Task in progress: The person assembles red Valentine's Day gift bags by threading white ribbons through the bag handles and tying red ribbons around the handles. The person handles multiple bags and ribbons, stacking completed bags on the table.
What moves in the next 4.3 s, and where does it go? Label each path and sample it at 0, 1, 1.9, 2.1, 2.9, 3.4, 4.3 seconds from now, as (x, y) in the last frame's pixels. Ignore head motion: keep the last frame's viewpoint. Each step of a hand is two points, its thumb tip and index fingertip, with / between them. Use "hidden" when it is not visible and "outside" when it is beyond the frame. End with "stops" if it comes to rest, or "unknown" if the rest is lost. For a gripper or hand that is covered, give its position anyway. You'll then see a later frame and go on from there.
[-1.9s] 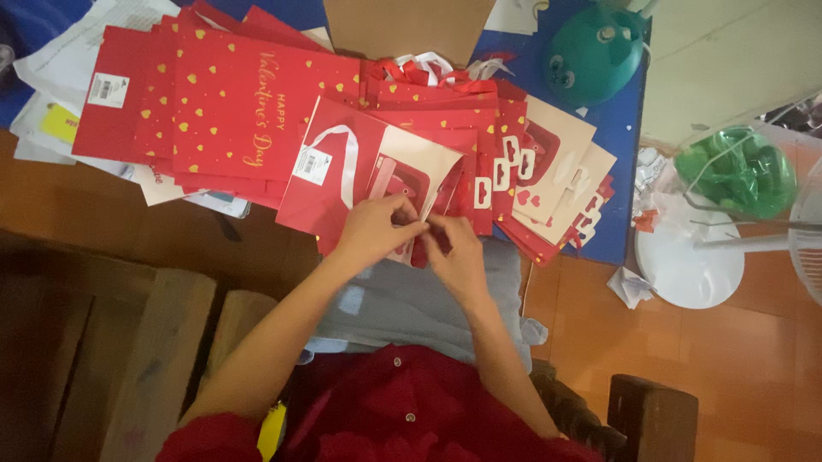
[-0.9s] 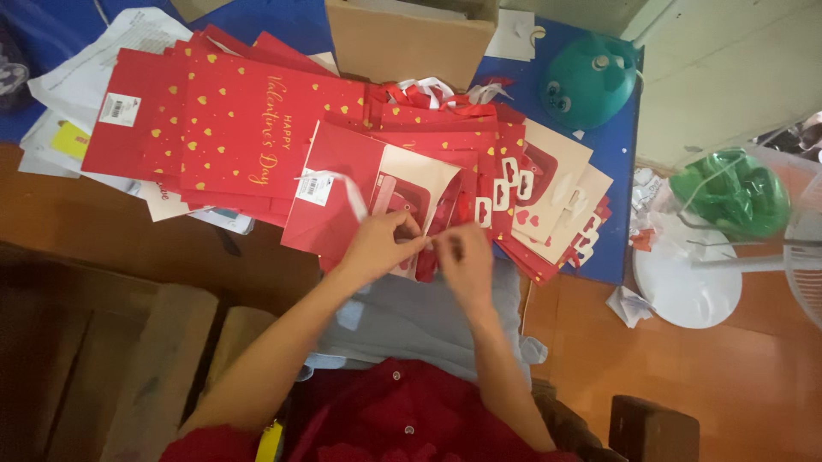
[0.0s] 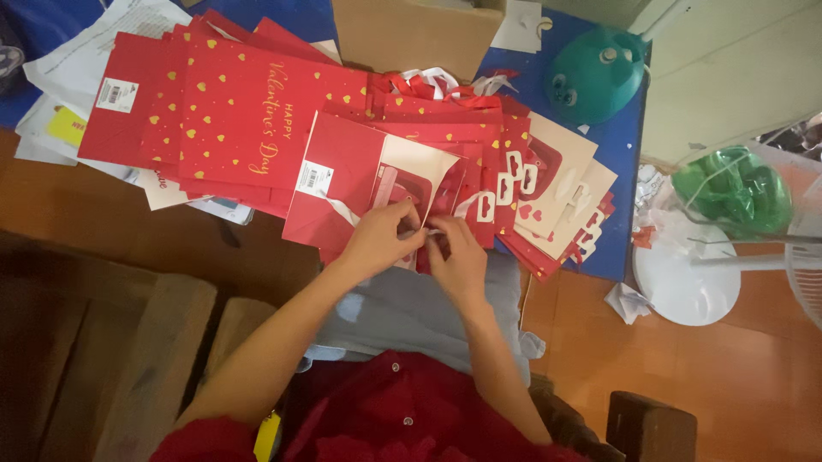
white ribbon: (353, 218) (433, 223) (452, 204) (448, 210) hidden hidden (536, 166)
left hand: (424, 233)/(410, 230) (425, 231)/(411, 231) (426, 244)/(423, 236) (418, 240)/(422, 232) (425, 239)/(420, 237) (433, 244)/(424, 242) (428, 244)/(422, 222)
right hand: (430, 238)/(435, 225) (432, 240)/(441, 221) (434, 234)/(439, 223) (435, 235)/(436, 221) (428, 245)/(428, 220) (437, 246)/(430, 225) (533, 196)/(550, 161)

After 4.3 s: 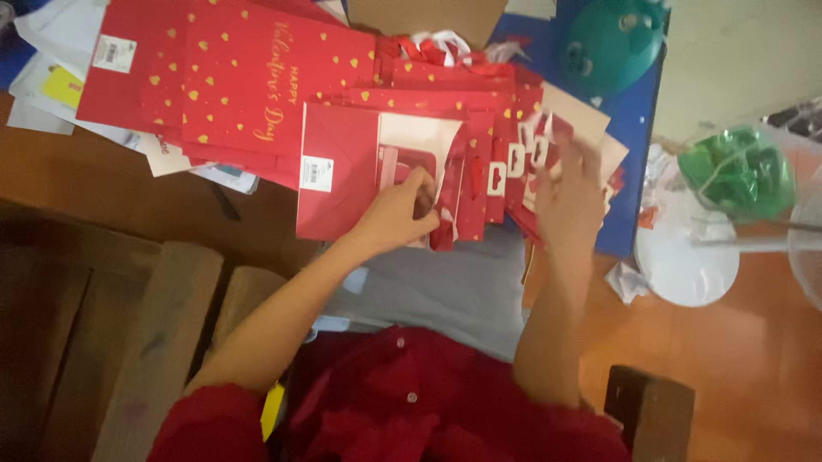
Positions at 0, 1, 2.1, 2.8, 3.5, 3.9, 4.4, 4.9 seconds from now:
cream and red Packed with Love gift bag: (380, 176) (390, 151) (388, 155) (380, 158) stops
white ribbon: (546, 139) (596, 155) stops
white ribbon: hidden hidden (439, 185) (414, 206) (426, 171) (426, 181) (422, 182) (418, 183)
left hand: (433, 218)/(427, 195) (439, 182)/(435, 168) (430, 195)/(421, 195) (439, 187)/(441, 176) (438, 182)/(435, 158) (430, 167)/(427, 165) (434, 180)/(432, 169) (437, 191)/(438, 181)
right hand: (541, 170)/(560, 134) (475, 186)/(459, 177) (456, 189)/(460, 175) (449, 195)/(454, 213) (451, 193)/(446, 193) stops

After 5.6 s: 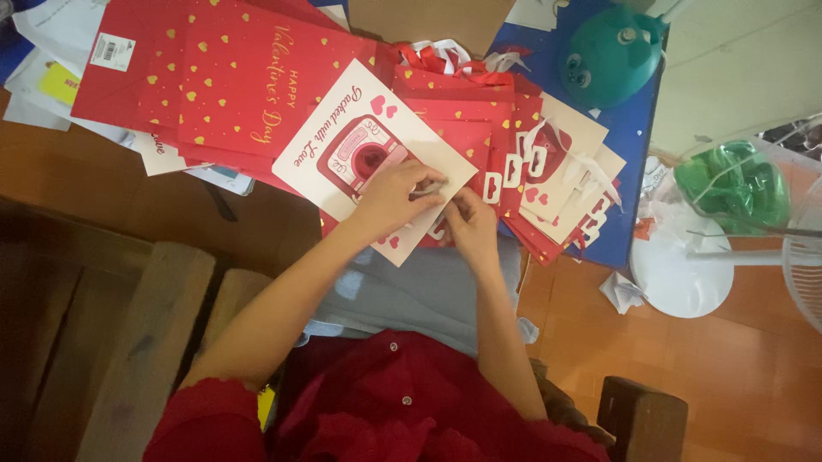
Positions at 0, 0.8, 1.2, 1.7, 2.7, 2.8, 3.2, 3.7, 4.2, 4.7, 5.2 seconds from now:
cream and red Packed with Love gift bag: (375, 160) (374, 161) (374, 161) (376, 162) (405, 166) (405, 165) (399, 164) stops
white ribbon: (426, 189) (421, 177) (419, 183) (420, 188) (417, 165) (418, 163) (417, 163) (417, 162) (415, 161) stops
left hand: (441, 201)/(442, 179) (427, 176)/(420, 174) (435, 193)/(429, 184) (435, 197)/(431, 191) (452, 237)/(443, 213) (448, 234)/(441, 209) (438, 225)/(430, 214) stops
right hand: (446, 202)/(440, 197) (439, 208)/(437, 205) (444, 206)/(442, 204) (445, 202)/(441, 199) (484, 189)/(475, 202) (487, 184)/(474, 193) (469, 203)/(463, 195) (449, 230)/(448, 217) (448, 225)/(450, 212) stops

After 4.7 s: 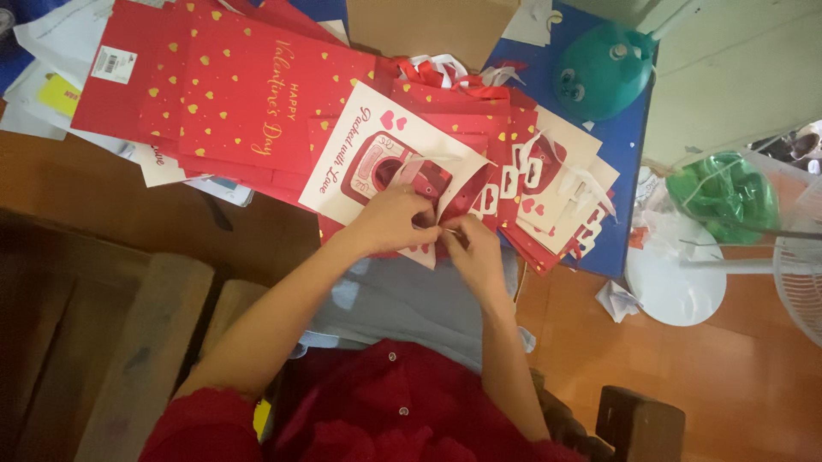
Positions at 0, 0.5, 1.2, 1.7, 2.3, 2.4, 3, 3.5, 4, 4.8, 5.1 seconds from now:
white ribbon: (411, 171) (408, 170) (397, 180) (435, 226) (458, 219) (459, 218) (445, 227) (456, 289) (457, 291) (450, 224) (469, 269)
right hand: (446, 235)/(447, 227) (442, 233)/(447, 223) (450, 223)/(453, 218) (448, 227)/(451, 222) (464, 214)/(466, 211) (454, 222)/(459, 214) (445, 230)/(449, 222) (447, 231)/(451, 223) (450, 236)/(446, 230) (454, 222)/(448, 215) (485, 183)/(475, 175)

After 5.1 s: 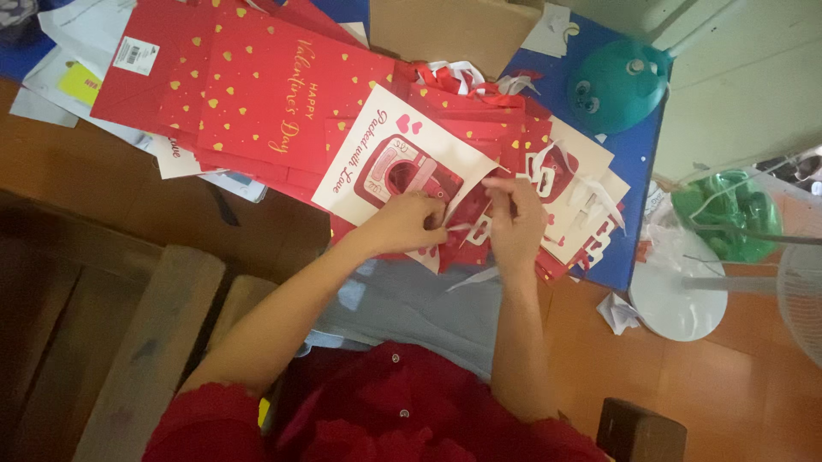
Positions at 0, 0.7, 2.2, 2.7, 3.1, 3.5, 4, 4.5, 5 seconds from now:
cream and red Packed with Love gift bag: (405, 177) (404, 178) (390, 174) (404, 153) (394, 167) (396, 167) (391, 117) (291, 80) (291, 80)
red gift bag with gold hearts: (344, 231) (344, 231) (344, 231) (344, 231) (344, 231) (344, 231) (344, 231) (344, 231) (411, 199)
white ribbon: (475, 275) (479, 277) (544, 172) stops
left hand: (442, 235)/(427, 231) (440, 234)/(426, 228) (456, 221)/(442, 211) (449, 187)/(444, 172) (443, 198)/(434, 197) (445, 205)/(435, 196) (479, 241)/(480, 237) (455, 208)/(450, 203) (455, 274)/(474, 213)
right hand: (495, 190)/(485, 181) (502, 206)/(504, 203) (468, 222)/(466, 210) (463, 210)/(468, 190) (467, 212)/(461, 185) (447, 211)/(447, 195) (463, 178)/(461, 162) (490, 172)/(495, 153) (551, 161)/(559, 159)

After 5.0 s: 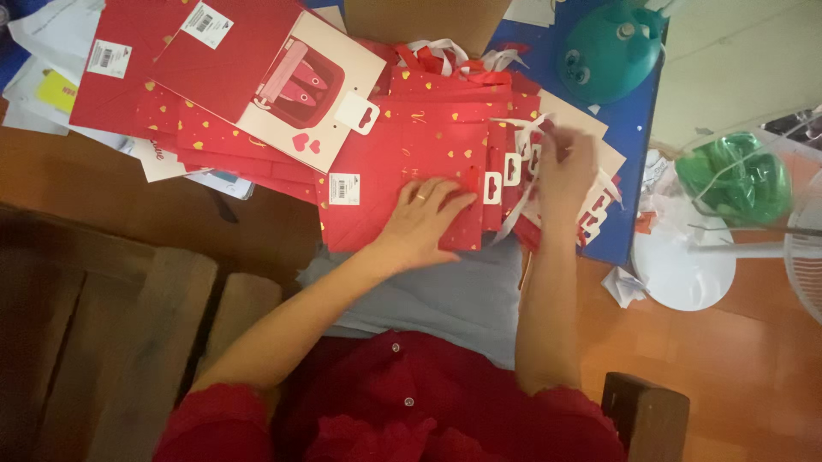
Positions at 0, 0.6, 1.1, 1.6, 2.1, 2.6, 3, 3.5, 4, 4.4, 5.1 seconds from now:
red gift bag with gold hearts: (405, 185) (396, 193) (390, 200) (388, 202) (378, 197) (370, 196) (367, 193) (374, 198) stops
red ribbon: (471, 180) (471, 180) (448, 189) (438, 195) (422, 201) (430, 193) (422, 183) (426, 192) (433, 187) (436, 181) (432, 192)
left hand: (454, 257)/(469, 195) (448, 208)/(447, 180) (443, 201)/(439, 198) (442, 203)/(434, 199) (427, 186)/(427, 190) (432, 197)/(431, 186) (422, 182)/(420, 177) (438, 193)/(435, 183) (438, 189)/(439, 180) (434, 184)/(435, 175) (439, 190)/(437, 179)
right hand: (547, 137)/(554, 134) (469, 193)/(475, 185) (458, 201)/(461, 181) (452, 211)/(455, 186) (455, 198)/(449, 192) (455, 198)/(450, 197) (455, 197)/(451, 194) (452, 197)/(448, 197) stops

